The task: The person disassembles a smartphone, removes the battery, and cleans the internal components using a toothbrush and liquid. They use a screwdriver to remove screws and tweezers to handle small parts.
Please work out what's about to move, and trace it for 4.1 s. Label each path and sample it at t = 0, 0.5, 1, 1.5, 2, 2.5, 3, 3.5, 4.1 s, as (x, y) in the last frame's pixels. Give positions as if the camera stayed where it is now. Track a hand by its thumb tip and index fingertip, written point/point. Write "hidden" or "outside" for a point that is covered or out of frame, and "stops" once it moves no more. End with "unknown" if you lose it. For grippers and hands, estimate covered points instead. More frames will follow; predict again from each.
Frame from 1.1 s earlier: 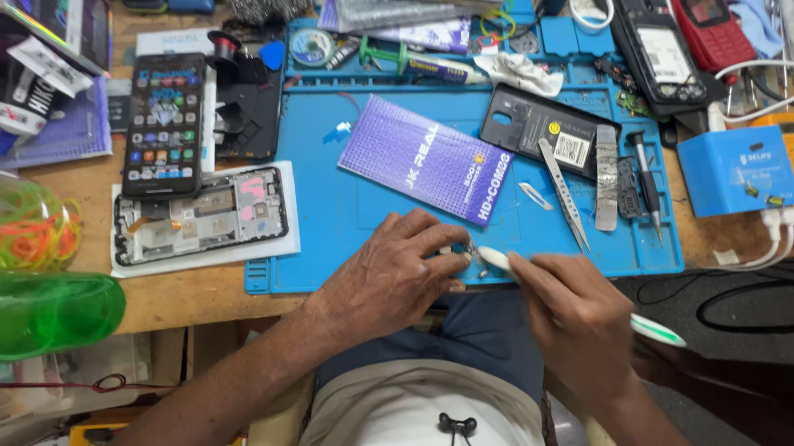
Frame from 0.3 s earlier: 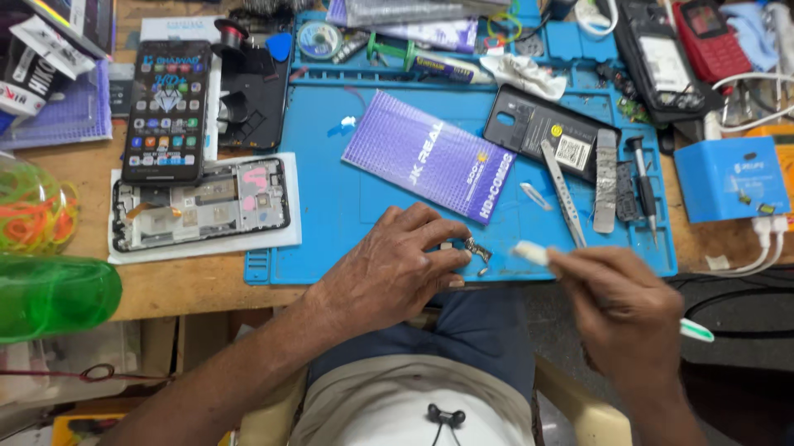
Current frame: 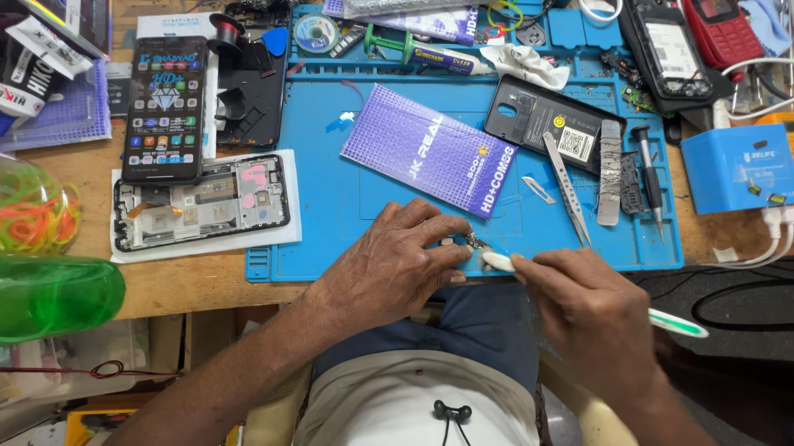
white and green toothbrush: (594, 295) (586, 287) (597, 265) (586, 275) (582, 280) (578, 286) (647, 309) (619, 332) (603, 297)
small phone circuit board: (475, 243) (473, 241) (480, 245) (481, 247) (480, 248) (483, 253) (483, 254) (491, 251) (474, 240)
left hand: (459, 286)/(468, 259) (459, 287)/(467, 259) (465, 290)/(468, 263) (465, 288)/(468, 262) (464, 287)/(464, 262) (466, 290)/(468, 262) (465, 286)/(473, 264) (478, 255)/(476, 244) (433, 258)/(455, 241)
right hand: (521, 277)/(512, 256) (530, 274)/(523, 252) (522, 253)/(515, 231) (520, 267)/(509, 245) (515, 267)/(507, 246) (516, 268)/(507, 246) (579, 275)/(578, 248) (581, 303)/(586, 280) (554, 273)/(559, 252)

